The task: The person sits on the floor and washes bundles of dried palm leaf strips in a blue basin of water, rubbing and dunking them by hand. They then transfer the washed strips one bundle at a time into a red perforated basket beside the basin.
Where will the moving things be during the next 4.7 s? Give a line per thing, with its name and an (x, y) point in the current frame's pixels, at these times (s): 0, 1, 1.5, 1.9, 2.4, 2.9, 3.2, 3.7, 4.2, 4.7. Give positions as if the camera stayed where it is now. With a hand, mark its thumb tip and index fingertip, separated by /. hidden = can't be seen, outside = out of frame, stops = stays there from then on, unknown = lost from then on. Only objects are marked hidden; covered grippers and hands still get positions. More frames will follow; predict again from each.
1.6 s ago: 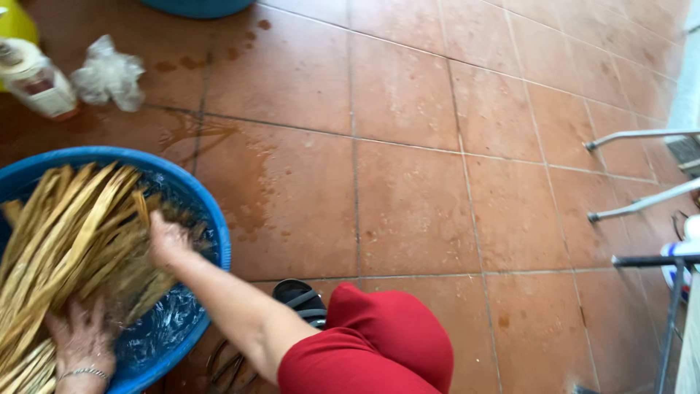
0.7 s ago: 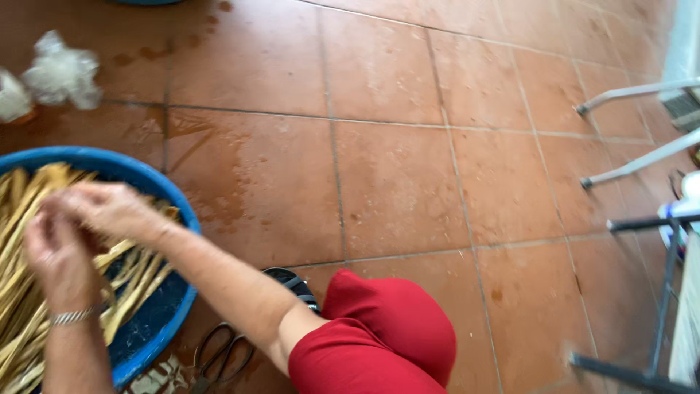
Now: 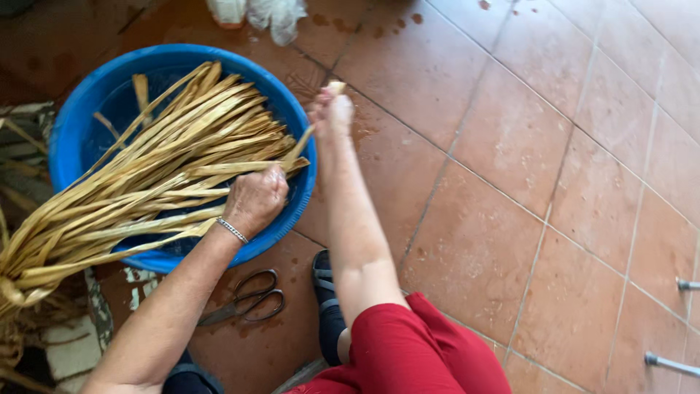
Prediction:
small bunch of dried palm leaf strips: (297, 151) (288, 177) (229, 241) (230, 222) (274, 150) (323, 170) (326, 178) (317, 164) (239, 217) (242, 203)
left hand: (283, 175)/(278, 179) (191, 186)/(184, 180) (220, 141)/(214, 143) (263, 128)/(254, 126) (270, 154)/(258, 160) (261, 226)/(252, 229) (213, 250)/(205, 250) (174, 217)/(165, 221) (186, 139)/(181, 141) (266, 117)/(267, 117)
right hand: (329, 81)/(326, 84) (406, 59)/(403, 70) (287, 103)/(269, 107) (273, 109)/(261, 107) (304, 96)/(302, 100) (402, 104)/(400, 110) (439, 99)/(434, 103) (421, 64)/(420, 71) (278, 104)/(266, 111) (283, 94)/(272, 90)

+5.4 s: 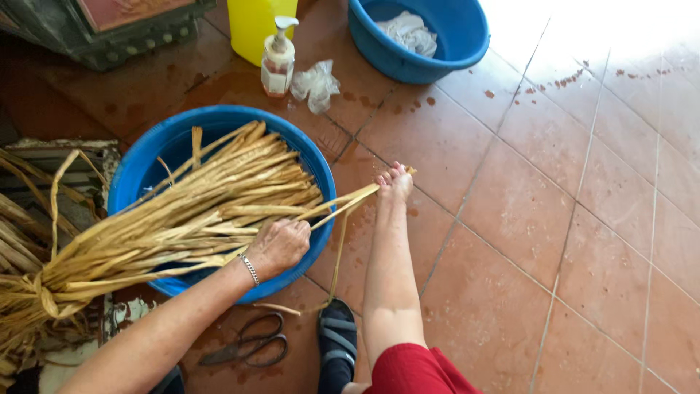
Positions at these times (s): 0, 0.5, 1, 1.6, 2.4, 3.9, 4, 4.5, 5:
small bunch of dried palm leaf strips: (334, 208) (336, 214) (338, 238) (265, 253) (260, 254) (360, 220) (361, 222) (326, 237) (316, 228)
left hand: (306, 236)/(301, 238) (243, 255)/(236, 257) (171, 295)/(145, 288) (246, 169)/(245, 168) (311, 172)/(306, 177) (205, 271)/(202, 272) (196, 276)/(197, 269) (269, 192)/(268, 189) (304, 160)/(310, 166)
right hand: (404, 160)/(397, 161) (457, 162)/(453, 162) (477, 153)/(471, 152) (310, 162)/(305, 166) (324, 154)/(314, 156) (509, 169)/(503, 169) (510, 156)/(502, 157) (373, 127)/(371, 132) (311, 146)/(301, 150)

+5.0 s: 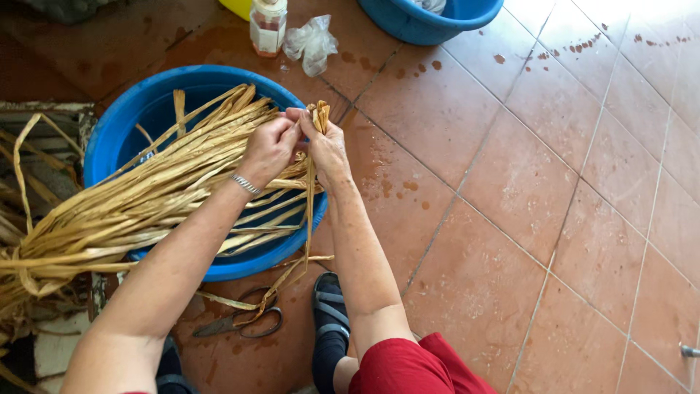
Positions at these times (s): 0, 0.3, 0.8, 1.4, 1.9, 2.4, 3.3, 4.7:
small bunch of dried palm leaf strips: (310, 202) (320, 171) (340, 197) (338, 200) (298, 213) (296, 204) (348, 180) (299, 187)
left hand: (297, 128)/(303, 135) (306, 166)/(297, 170) (259, 234)/(250, 238) (240, 166)/(232, 157) (259, 155)/(255, 156) (298, 139)/(292, 141) (238, 221)/(223, 224) (315, 110)/(311, 116)
right hand: (305, 114)/(294, 117) (366, 109)/(359, 114) (460, 131)/(454, 131) (388, 93)/(383, 101) (314, 114)/(304, 123) (302, 114)/(298, 119) (492, 109)/(486, 108) (327, 101)/(316, 104)

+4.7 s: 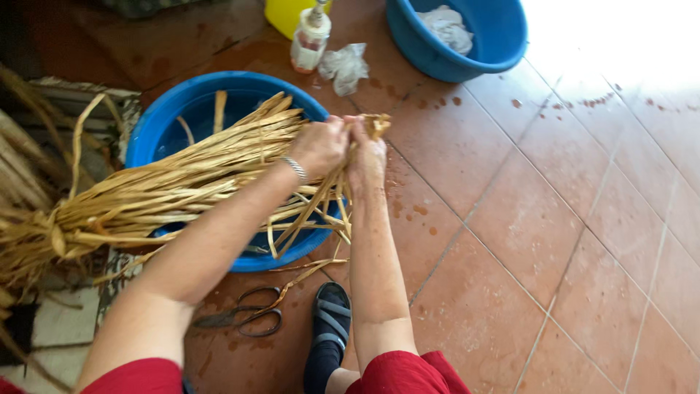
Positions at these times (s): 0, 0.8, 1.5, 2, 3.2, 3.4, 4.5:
small bunch of dried palm leaf strips: (319, 197) (391, 193) (408, 110) (404, 115) (219, 172) (225, 125) (241, 130)
left hand: (346, 128)/(340, 133) (252, 205)/(249, 204) (411, 186)/(407, 73) (261, 134)/(258, 125) (203, 160)/(203, 157) (193, 127)/(186, 128) (166, 145)/(160, 68)
right hand: (358, 121)/(348, 123) (526, 154)/(521, 153) (605, 41)/(595, 59) (626, 60)/(592, 76) (273, 191)/(260, 176) (316, 152)/(311, 139) (376, 91)/(369, 92)

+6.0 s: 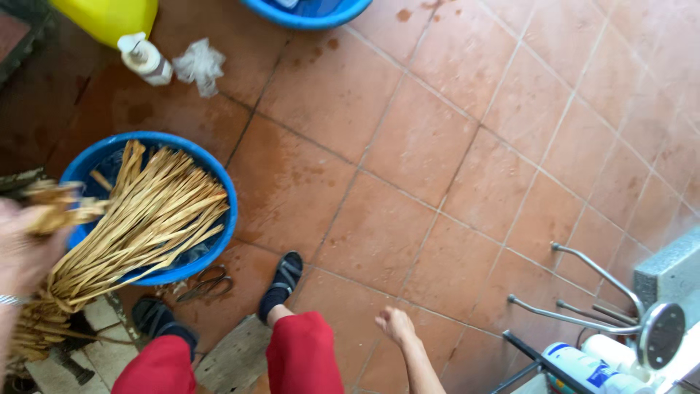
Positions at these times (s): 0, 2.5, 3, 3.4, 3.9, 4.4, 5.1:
small bunch of dried palm leaf strips: (49, 208) hidden (151, 134) (103, 98) (294, 194) (326, 187) (329, 161)
red perforated basket: hidden outside (390, 35) (344, 142) (320, 153) stops
right hand: (373, 315)/(379, 311) outside (429, 70)/(427, 72) (372, 172)/(372, 174) (409, 169)/(355, 166) (424, 190)/(417, 188) (385, 203)/(381, 208)

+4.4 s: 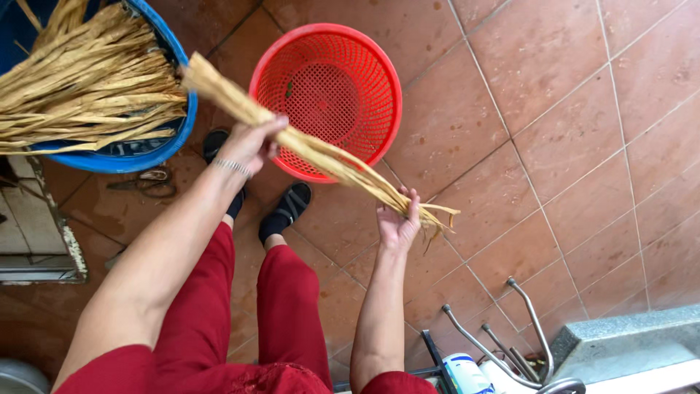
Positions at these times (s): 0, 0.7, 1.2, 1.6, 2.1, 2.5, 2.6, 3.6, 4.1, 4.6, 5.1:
small bunch of dried palm leaf strips: (312, 150) (328, 116) stops
single dried palm leaf strip: hidden hidden hidden hidden hidden (168, 111) (172, 110) (205, 73) (200, 65) (205, 99) (197, 116)
left hand: (281, 120)/(280, 119) outside (28, 217)/(34, 213) (115, 182)/(123, 177) (165, 138)/(166, 131) (164, 124)/(167, 123) (166, 122)/(165, 121) (197, 81)/(195, 81) (187, 84)/(183, 81) (142, 135)/(138, 130) (74, 144)/(71, 143)
right hand: (419, 198)/(414, 191) (374, 187)/(369, 187) (347, 179)/(350, 177) (286, 164)/(290, 160) (186, 129)/(192, 125) (175, 100)/(176, 95) (179, 100)/(183, 96) (225, 57)/(214, 60) (243, 15)/(235, 23) (346, 47)/(339, 46) (406, 98)/(402, 90)

